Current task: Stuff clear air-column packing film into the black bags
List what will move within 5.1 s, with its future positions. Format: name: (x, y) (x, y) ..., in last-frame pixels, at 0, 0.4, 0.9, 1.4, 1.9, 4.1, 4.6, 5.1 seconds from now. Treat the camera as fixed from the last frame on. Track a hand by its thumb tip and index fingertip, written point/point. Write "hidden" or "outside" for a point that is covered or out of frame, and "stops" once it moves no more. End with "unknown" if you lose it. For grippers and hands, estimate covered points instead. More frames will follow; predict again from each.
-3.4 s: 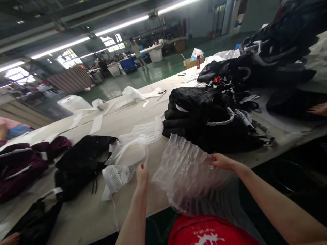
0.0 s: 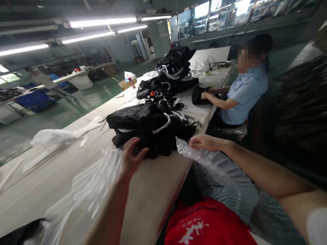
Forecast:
long clear air-column film strip: (225, 177) (217, 180) (217, 183) (207, 188) (211, 189) hidden hidden (228, 201)
clear air-column film sheet: hidden (182, 159) (181, 165) (159, 165) (159, 163) (149, 201) (129, 194) (83, 175)
left hand: (149, 151)/(142, 141) (167, 148)/(161, 153) (174, 150)/(169, 138) (201, 174)/(199, 172) (198, 169)/(196, 170) (132, 221)/(123, 210) unknown
right hand: (188, 147)/(193, 149) (213, 169)/(204, 161) (201, 169)/(198, 169) (200, 173)/(202, 176) (200, 170)/(203, 174) unknown

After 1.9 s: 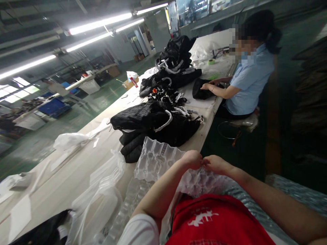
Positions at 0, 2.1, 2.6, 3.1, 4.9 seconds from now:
long clear air-column film strip: (215, 184) hidden hidden (230, 197) hidden
clear air-column film sheet: (159, 161) (157, 195) (135, 189) (88, 176) (88, 176)
left hand: (201, 165)/(199, 165) (142, 212)/(134, 202) unknown

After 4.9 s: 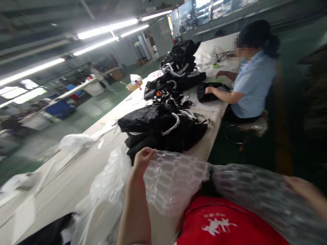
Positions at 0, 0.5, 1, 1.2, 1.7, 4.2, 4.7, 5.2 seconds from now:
long clear air-column film strip: hidden hidden (295, 206) (282, 211) (256, 195) (168, 178) (167, 151) (169, 148)
clear air-column film sheet: (174, 180) (146, 173) (117, 164) (117, 164) (117, 164) (117, 164) (117, 164) hidden
clear air-column film sheet: hidden hidden hidden hidden (197, 165) outside (102, 227) (109, 183)

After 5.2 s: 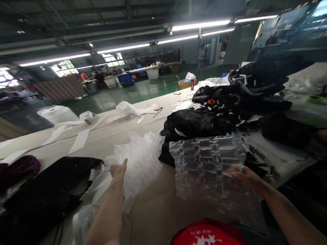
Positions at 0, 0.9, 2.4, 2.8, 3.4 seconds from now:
long clear air-column film strip: (209, 170) (212, 170) hidden hidden outside
black bag: hidden hidden (212, 160) (166, 184) (165, 192)
left hand: (128, 156)/(117, 159) (198, 163)/(196, 164) (190, 137)/(192, 140) (159, 169)/(160, 166) (144, 187)/(148, 189)
right hand: (231, 173)/(225, 173) (258, 179)/(236, 159) unknown

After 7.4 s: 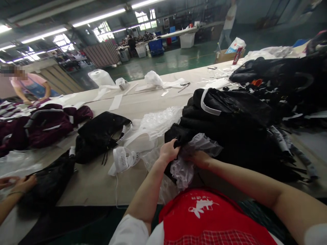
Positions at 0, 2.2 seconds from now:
black bag: (186, 146) (167, 148)
left hand: (180, 146)/(178, 142) (176, 166)/(175, 161)
right hand: (190, 159)/(184, 159) (168, 145)/(166, 146)

